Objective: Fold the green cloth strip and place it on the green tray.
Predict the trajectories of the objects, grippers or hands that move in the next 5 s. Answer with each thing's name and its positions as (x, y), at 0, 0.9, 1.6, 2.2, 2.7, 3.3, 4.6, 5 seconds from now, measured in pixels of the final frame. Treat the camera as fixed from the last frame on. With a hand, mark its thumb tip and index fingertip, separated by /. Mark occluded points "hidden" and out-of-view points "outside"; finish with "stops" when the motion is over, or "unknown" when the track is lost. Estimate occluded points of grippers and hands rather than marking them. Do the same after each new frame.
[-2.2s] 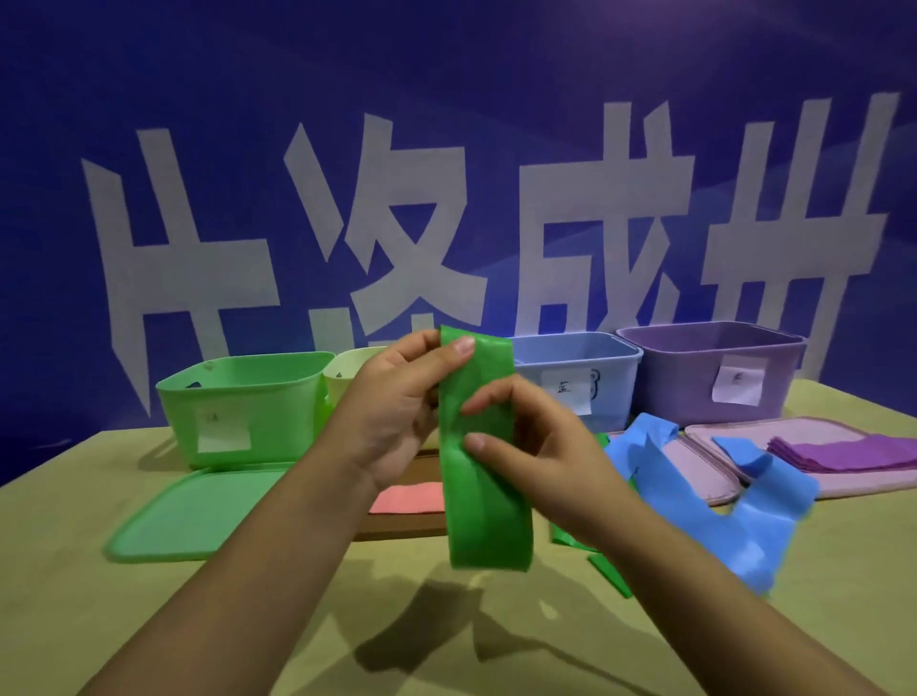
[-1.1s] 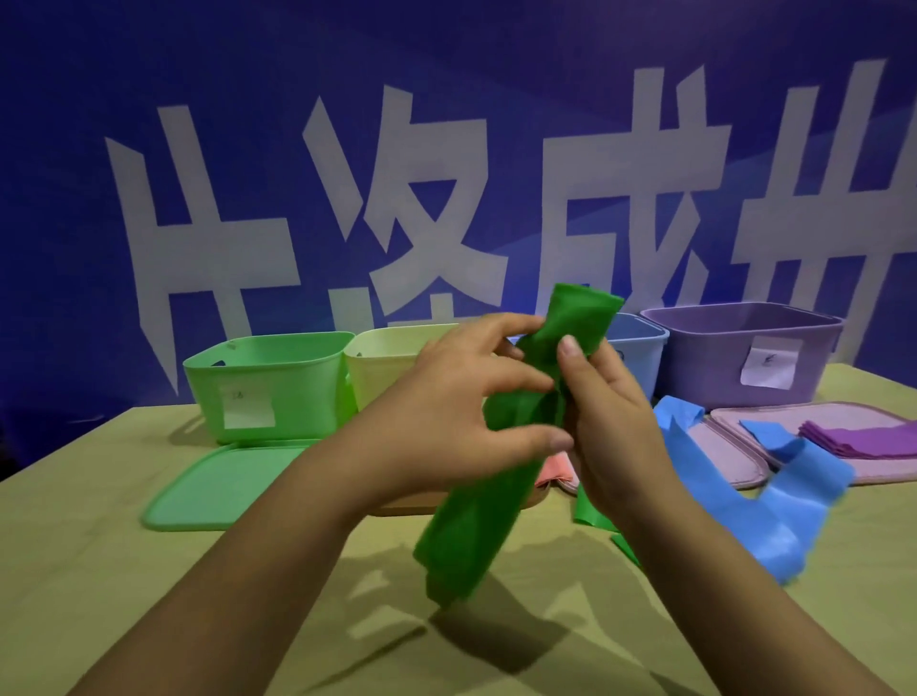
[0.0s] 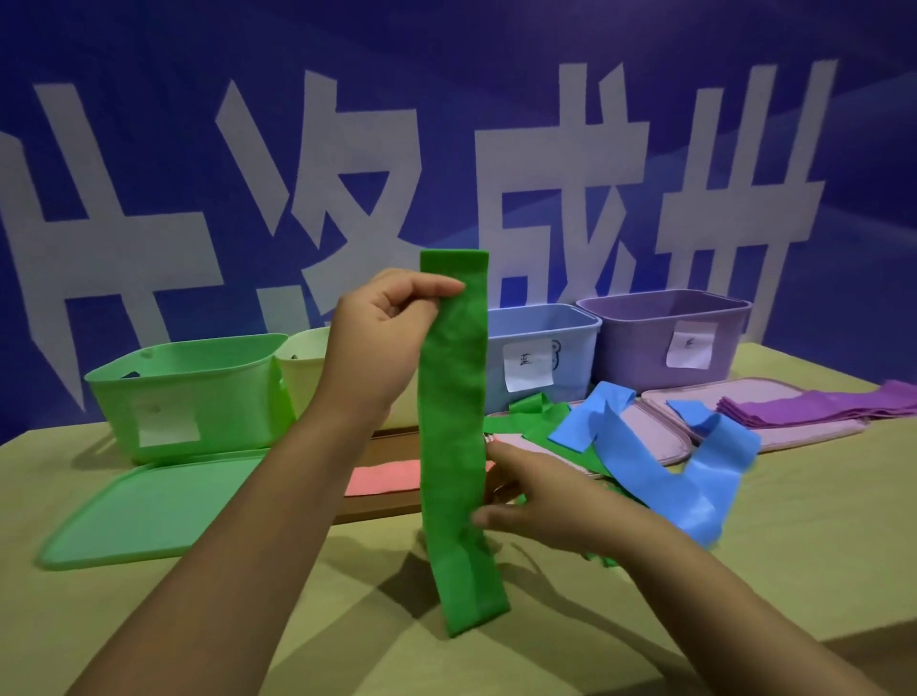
green cloth strip: (453, 438) (445, 436) (373, 399) (355, 365) (382, 355) (412, 352) (335, 411) (341, 412)
green cloth strip: (609, 495) (589, 454) (424, 365) (369, 335) (391, 329) (399, 331) (308, 404) (314, 408)
left hand: (431, 296)/(460, 284) (426, 309)/(455, 299) (364, 246)/(385, 251) (370, 242)/(386, 230) (383, 235)/(373, 224) (355, 241)/(364, 224) (309, 234)/(334, 207) (347, 246)/(345, 200)
right hand: (469, 510)/(453, 453) (550, 399)/(554, 398) (440, 220)/(438, 203) (400, 236)/(398, 232) (409, 219)/(411, 223) (391, 237)/(397, 233) (345, 425)/(312, 414) (337, 439)/(311, 406)

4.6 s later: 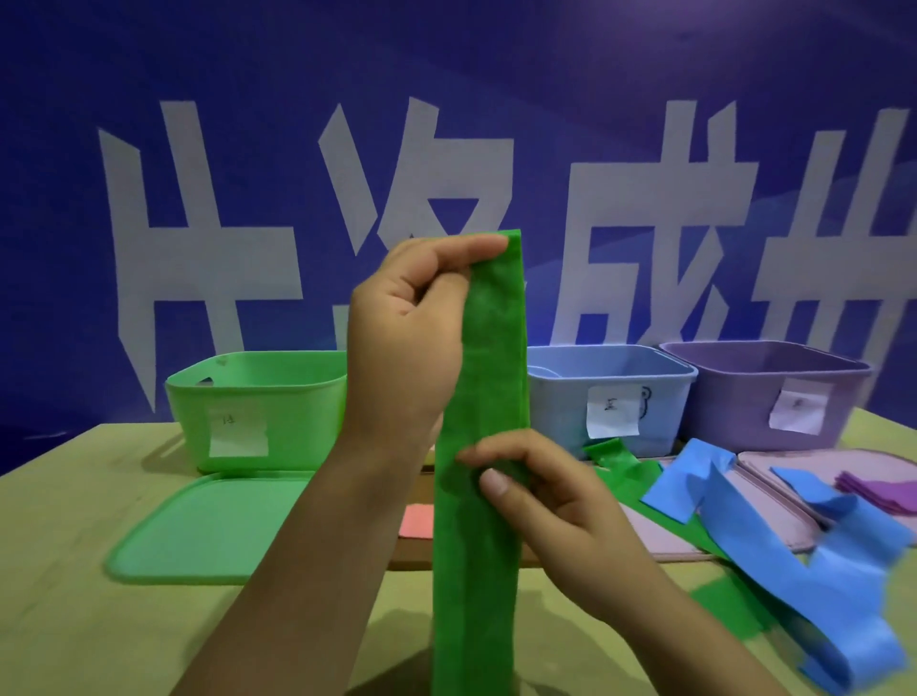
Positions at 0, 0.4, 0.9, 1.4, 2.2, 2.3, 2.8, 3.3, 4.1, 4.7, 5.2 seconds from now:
green cloth strip: (479, 466) (494, 472) (518, 470) (523, 475) (502, 463) (490, 468) (507, 484) (572, 513) (569, 536) (563, 524) (539, 467)
green cloth strip: (481, 466) (495, 472) (518, 470) (523, 475) (505, 463) (493, 468) (507, 484) (572, 513) (569, 536) (563, 524) (539, 467)
green cloth strip: (736, 603) (736, 603) (736, 603) (736, 603) (736, 603) (736, 603) (736, 603) (730, 622) (737, 585) (695, 412) (611, 457)
left hand: (459, 262)/(501, 236) (504, 280)/(519, 229) (496, 285)/(495, 209) (478, 285)/(469, 212) (484, 286)/(482, 210) (486, 287)/(486, 212) (502, 307)/(520, 270) (577, 354)/(602, 322) (587, 375)/(616, 346) (558, 354)/(594, 322) (554, 319)/(556, 273)
right hand: (478, 479)/(456, 468) (489, 503)/(459, 460) (500, 515)/(490, 462) (535, 489)/(551, 434) (539, 502)/(529, 487) (507, 515)/(505, 485) (513, 618)/(496, 584) (702, 598)/(662, 559) (693, 544)/(687, 541) (723, 274)/(720, 267) (597, 298)/(603, 299)

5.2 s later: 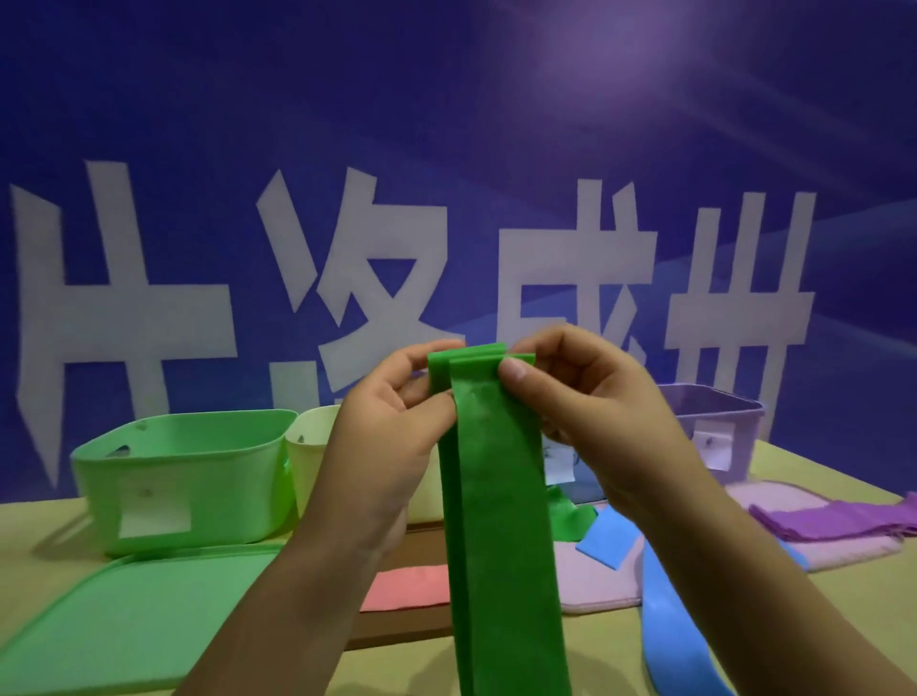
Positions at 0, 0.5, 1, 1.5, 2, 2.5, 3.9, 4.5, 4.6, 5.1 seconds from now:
green cloth strip: (458, 531) (442, 467) (463, 481) (468, 484) (488, 483) (489, 486) (435, 519) (418, 537) (409, 530) (373, 537)
green cloth strip: (458, 531) (445, 467) hidden hidden hidden hidden hidden hidden hidden hidden
green cloth strip: (509, 524) (497, 444) (503, 458) (506, 461) (503, 466) (498, 469) (429, 524) (410, 547) (399, 544) (361, 553)
left hand: (469, 386)/(469, 344) (427, 348)/(465, 342) (459, 361)/(484, 322) (445, 359)/(491, 346) (457, 353)/(476, 327) (460, 364)/(467, 344) (409, 321)/(449, 319) (404, 321)/(451, 327) (383, 313)/(427, 317) (328, 312)/(363, 308)
right hand: (502, 371)/(507, 371) (510, 347)/(504, 347) (490, 349)/(492, 351) (505, 355)/(498, 352) (499, 355)/(496, 361) (503, 360)/(497, 369) (479, 424)/(494, 358) (411, 543)/(398, 513) (395, 597)/(378, 571) (377, 671)/(337, 648)

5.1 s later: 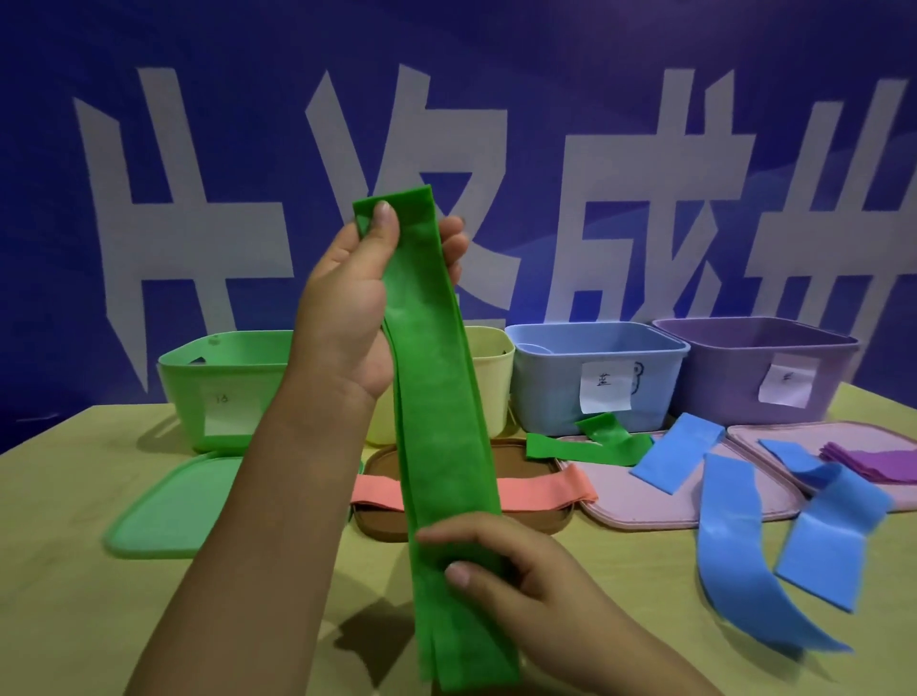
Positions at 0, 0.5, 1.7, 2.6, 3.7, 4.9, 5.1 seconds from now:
green cloth strip: (443, 438) (461, 433) (556, 378) (548, 441) (492, 548) (520, 546) (530, 541)
green cloth strip: (446, 438) (464, 433) (560, 378) (552, 441) (496, 548) (524, 546) (533, 541)
green cloth strip: (595, 443) (595, 443) (595, 443) (595, 443) (568, 454) (642, 342) (657, 336)
left hand: (394, 209)/(431, 206) (388, 199)/(424, 196) (553, 81)/(612, 83) (519, 127)/(576, 131) (491, 348)/(530, 344) (512, 346)/(542, 352) (521, 332)/(550, 332)
right hand: (446, 557)/(412, 533) (493, 524)/(506, 475) (577, 508)/(566, 479) (559, 542)/(597, 542) (545, 449)/(539, 429) (690, 240)/(670, 237) (722, 168)/(699, 169)

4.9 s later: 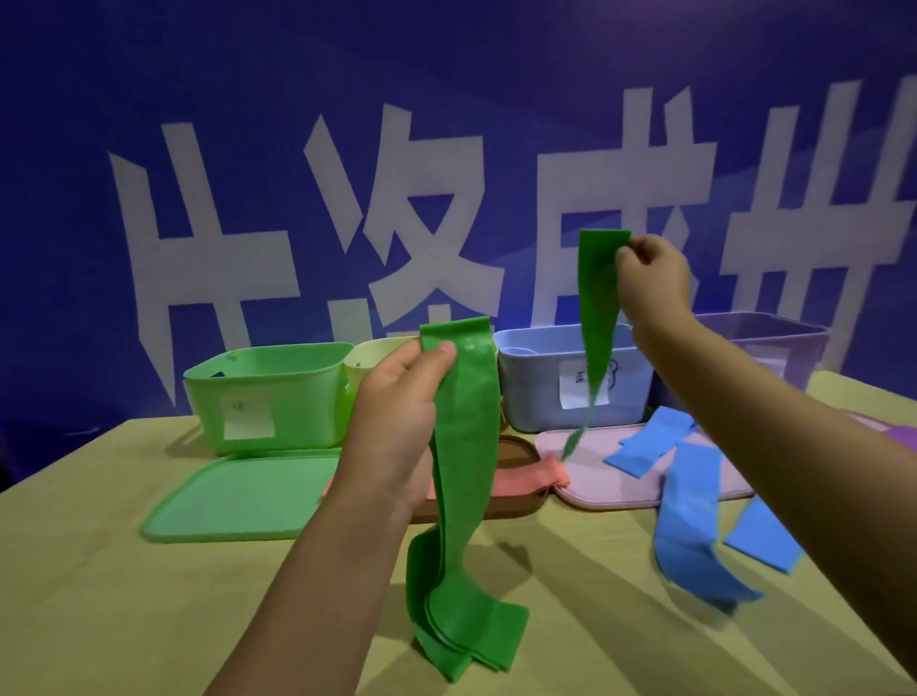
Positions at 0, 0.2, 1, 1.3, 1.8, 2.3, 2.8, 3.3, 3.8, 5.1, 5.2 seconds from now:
green cloth strip: (461, 502) (466, 497) (457, 565) (478, 589) (484, 594) (484, 592) (482, 591) (479, 602) (463, 611) (499, 476) (496, 462)
green cloth strip: (598, 337) (599, 331) (515, 579) (530, 566) (542, 559) (546, 556) (542, 562) (544, 581) (529, 589) (502, 477) (500, 463)
left hand: (454, 343)/(476, 346) (459, 331)/(480, 330) (491, 447)/(492, 412) (506, 445)/(517, 427) (527, 470)/(538, 440) (509, 462)/(533, 436) (531, 477)/(530, 441) (516, 455)/(512, 414) (493, 472)/(502, 440) (518, 266)/(535, 253) (508, 246)/(525, 234)
right hand: (628, 245)/(613, 244) (637, 186)/(618, 187) (522, 458)/(528, 437) (532, 461)/(551, 450) (548, 462)/(565, 456) (560, 460)/(572, 461) (558, 467)/(566, 470) (544, 457)/(560, 455) (525, 477)/(549, 467) (504, 426)/(498, 407) (489, 443)/(471, 430)

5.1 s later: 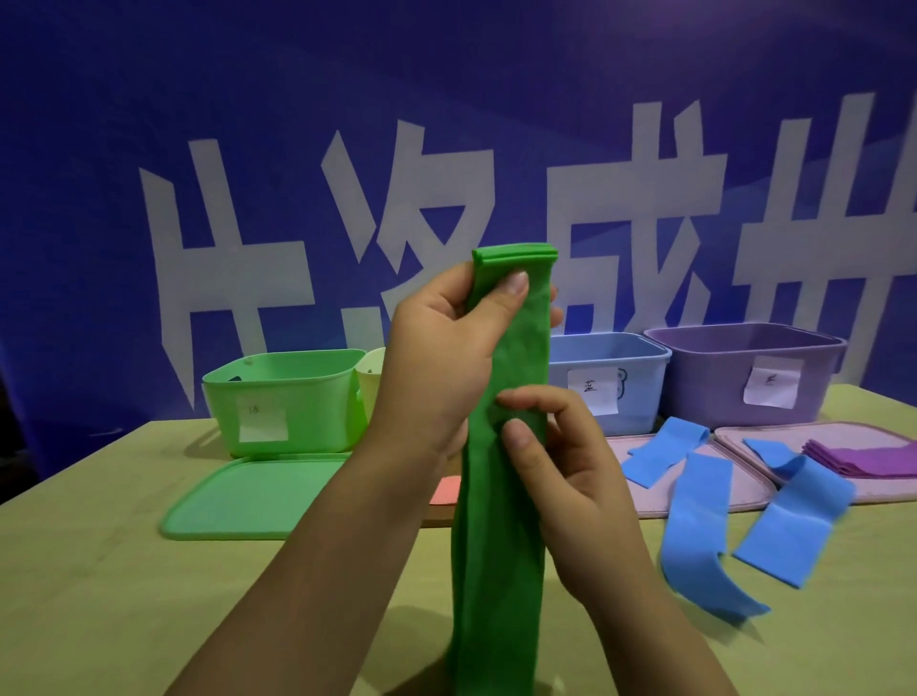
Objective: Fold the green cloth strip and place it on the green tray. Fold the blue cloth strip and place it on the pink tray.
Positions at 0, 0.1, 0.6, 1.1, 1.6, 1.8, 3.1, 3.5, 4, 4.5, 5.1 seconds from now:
green cloth strip: (500, 481) (498, 467) (469, 473) (461, 435) (418, 441) (359, 428) (245, 501) stops
green cloth strip: (503, 481) (501, 467) (472, 473) (461, 435) (418, 441) (359, 428) (245, 501) stops
blue cloth strip: (695, 542) (695, 542) (695, 542) (695, 542) (695, 542) (695, 542) (695, 542) (695, 542) (706, 543) (672, 516) (553, 455)
left hand: (519, 277)/(536, 265) (508, 258)/(526, 246) (454, 268)/(471, 261) (411, 255)/(423, 246) (321, 325)/(331, 319) (240, 358)/(252, 355) (158, 484)/(122, 476) (310, 446)/(297, 419) (611, 560)/(594, 500) (614, 495)/(629, 455) (514, 295)/(533, 297)
right hand: (504, 431)/(497, 412) (490, 447)/(472, 434) (439, 482)/(418, 439) (459, 493)/(482, 400) (495, 526)/(480, 500) (472, 474)/(467, 461) (328, 476)/(335, 434) (412, 458)/(422, 411) (698, 557)/(694, 514) (670, 436)/(640, 445) (536, 523)/(526, 508)

